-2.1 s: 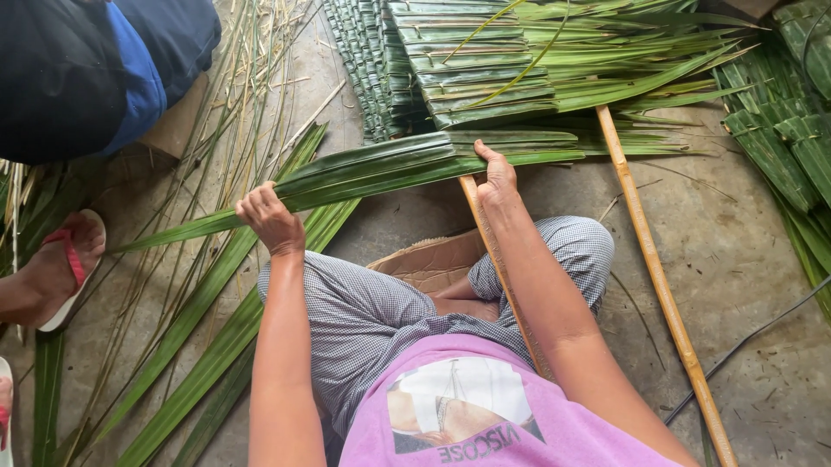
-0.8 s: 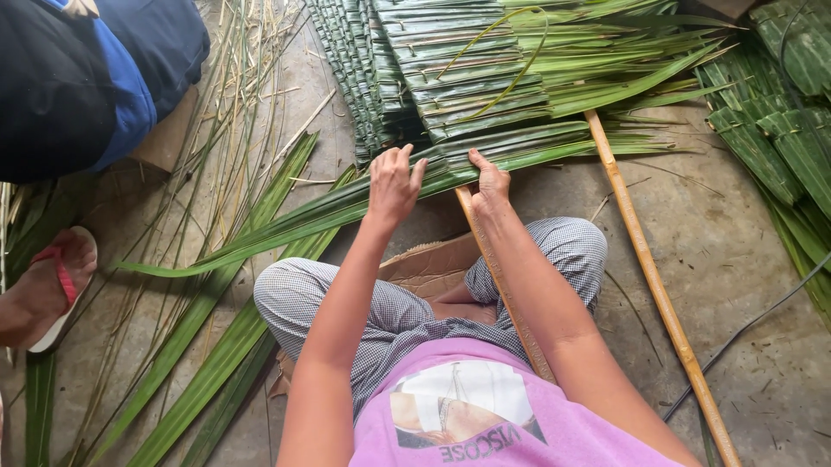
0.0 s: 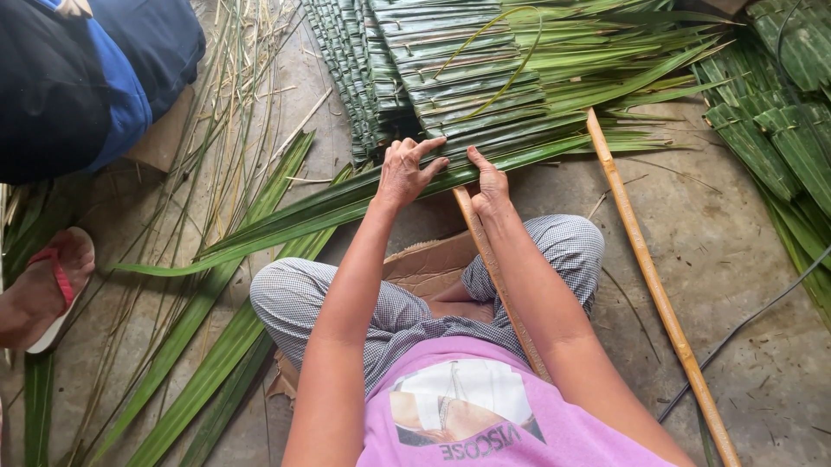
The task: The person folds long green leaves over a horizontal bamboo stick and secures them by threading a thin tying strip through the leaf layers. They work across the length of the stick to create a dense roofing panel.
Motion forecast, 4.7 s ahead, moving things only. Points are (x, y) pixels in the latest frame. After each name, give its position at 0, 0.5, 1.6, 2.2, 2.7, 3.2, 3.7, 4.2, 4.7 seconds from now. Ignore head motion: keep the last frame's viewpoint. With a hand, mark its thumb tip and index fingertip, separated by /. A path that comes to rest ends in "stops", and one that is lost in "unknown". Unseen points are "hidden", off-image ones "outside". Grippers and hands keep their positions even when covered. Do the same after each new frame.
left hand: (445, 161)/(443, 142) (447, 160)/(441, 140) (433, 176)/(425, 154) (440, 173)/(437, 146) (441, 173)/(445, 155) stops

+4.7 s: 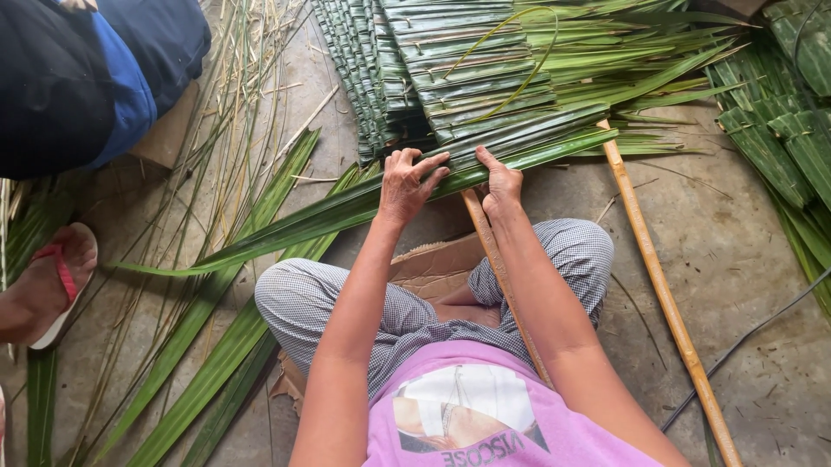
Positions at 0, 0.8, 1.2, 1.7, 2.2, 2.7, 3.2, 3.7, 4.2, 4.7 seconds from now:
long green palm leaf: (357, 215) (355, 203) (361, 175) (369, 162) (408, 167) (410, 170) (400, 182) (394, 179) (400, 178) (419, 179)
dark green palm leaf: (435, 156) (427, 146) (432, 121) (446, 110) (433, 138) (437, 136) (424, 150) (417, 144) (423, 142) (442, 137)
left hand: (445, 170)/(446, 155) (442, 157)/(440, 142) (431, 138)/(429, 127) (446, 127)/(434, 116) (384, 180)/(374, 150) (354, 174)/(349, 147) (366, 188)/(360, 160) (337, 194)/(319, 155) (326, 187)/(312, 149) (323, 183)/(300, 150)
right hand: (472, 146)/(483, 155) (465, 133)/(478, 142) (469, 109)/(481, 117) (481, 93)/(495, 102) (498, 110)/(510, 118) (507, 131)/(521, 130) (501, 126)/(513, 132) (486, 130)/(498, 130) (489, 127)/(514, 120) (481, 135)/(520, 120)

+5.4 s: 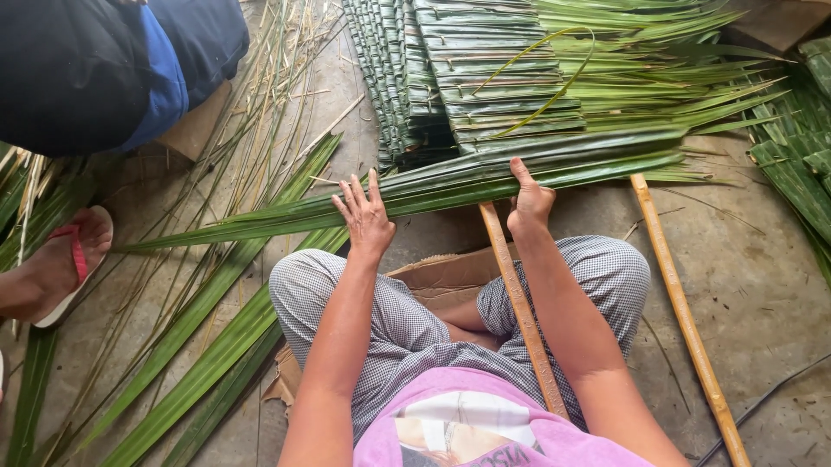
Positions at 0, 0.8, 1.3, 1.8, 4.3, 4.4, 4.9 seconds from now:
long green palm leaf: (422, 201) (427, 197) (421, 204) (421, 206) (428, 180) (432, 183) (432, 192)
dark green palm leaf: (448, 173) (452, 165) (446, 177) (446, 178) hidden (467, 131) (435, 162)
left hand: (378, 219)/(369, 171) (371, 202)/(361, 164) (389, 228)/(382, 174) (419, 222)/(397, 171) unknown

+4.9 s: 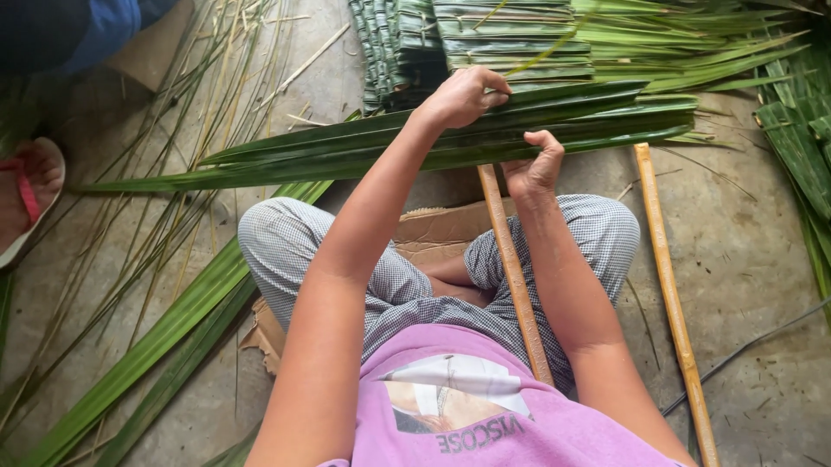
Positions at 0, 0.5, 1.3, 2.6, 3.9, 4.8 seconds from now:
long green palm leaf: (435, 156) (418, 157) (385, 157) (395, 163) stops
dark green palm leaf: (435, 119) (418, 124) (413, 120) (412, 116) hidden hidden
pair of green palm leaves: hidden hidden (181, 321) (164, 285) (408, 113) (427, 127)
left hand: (508, 98)/(510, 96) (486, 85)/(486, 81) (267, 261)/(258, 254) (112, 302)/(129, 312) (426, 89)/(421, 99) (432, 93)/(426, 97)
right hand: (525, 134)/(521, 119) (519, 126)/(522, 123) (526, 115)/(521, 121) (486, 169)/(493, 197) (515, 125)/(524, 111) (513, 120)/(513, 117)

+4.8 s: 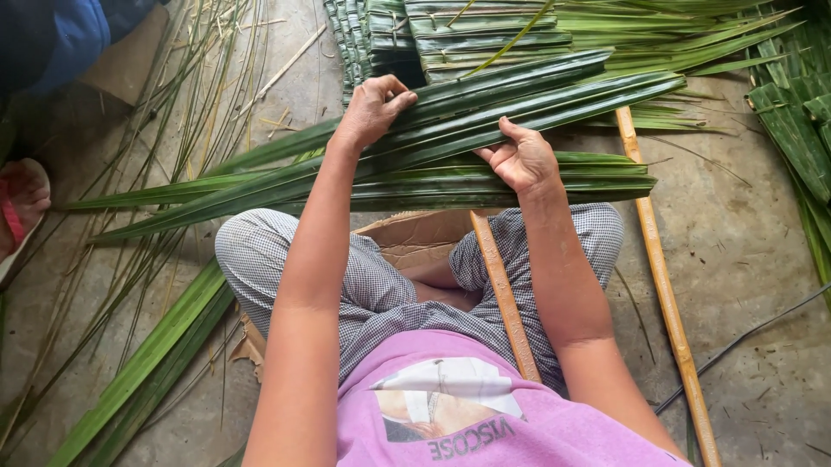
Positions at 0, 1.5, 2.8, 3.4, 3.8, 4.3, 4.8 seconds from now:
long green palm leaf: (409, 192) (409, 192) (409, 192) (377, 166) (382, 142) (381, 143) (379, 136)
pair of green palm leaves: (409, 132) (429, 100) (112, 189) (144, 228) (164, 229) (213, 223) (247, 188)
left hand: (415, 95)/(409, 100) (485, 126)/(457, 54) (94, 182)/(72, 142) (151, 219)/(115, 195) (183, 223)/(142, 194) (208, 214)/(190, 200) (350, 125)/(338, 100)
right hand: (500, 119)/(500, 115) (533, 86)/(523, 90) (490, 213)/(487, 231) (502, 150)/(500, 158) (514, 114)/(520, 116) (502, 115)/(511, 116) (500, 102)/(503, 111)

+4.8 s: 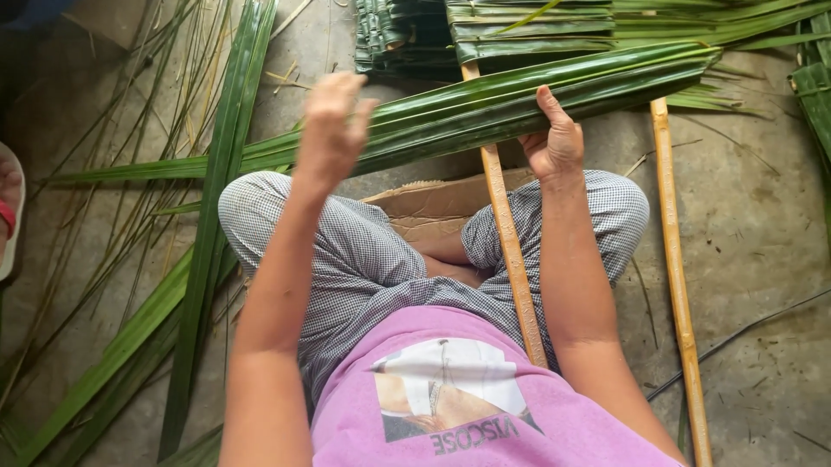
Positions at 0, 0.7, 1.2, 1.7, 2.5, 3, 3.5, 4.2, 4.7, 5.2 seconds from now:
long green palm leaf: (403, 117) (442, 129) (469, 135) (491, 144) (514, 138) (520, 136) (515, 129) (521, 129) (560, 117) (571, 109)
dark green palm leaf: (435, 136) (463, 107) (468, 99) (494, 105) (483, 104) (486, 104) (478, 100) (489, 104) (528, 94) (548, 82)
left hand: (373, 104)/(361, 75) (468, 105)/(465, 94) (483, 93)/(496, 78) (488, 100)/(504, 77) (462, 115)/(456, 99) (457, 108)/(452, 97) (443, 109)/(436, 114) (478, 96)/(463, 113) (488, 90)/(476, 97) (495, 85)/(484, 88)
right hand: (540, 87)/(542, 97) (527, 104)/(531, 84) (523, 107)/(518, 107) (524, 102)/(518, 114) (511, 90)/(512, 108) (507, 90)/(511, 106) (502, 93)/(505, 110) (498, 95)/(505, 107) (506, 96)/(500, 136) (556, 85)/(545, 110)

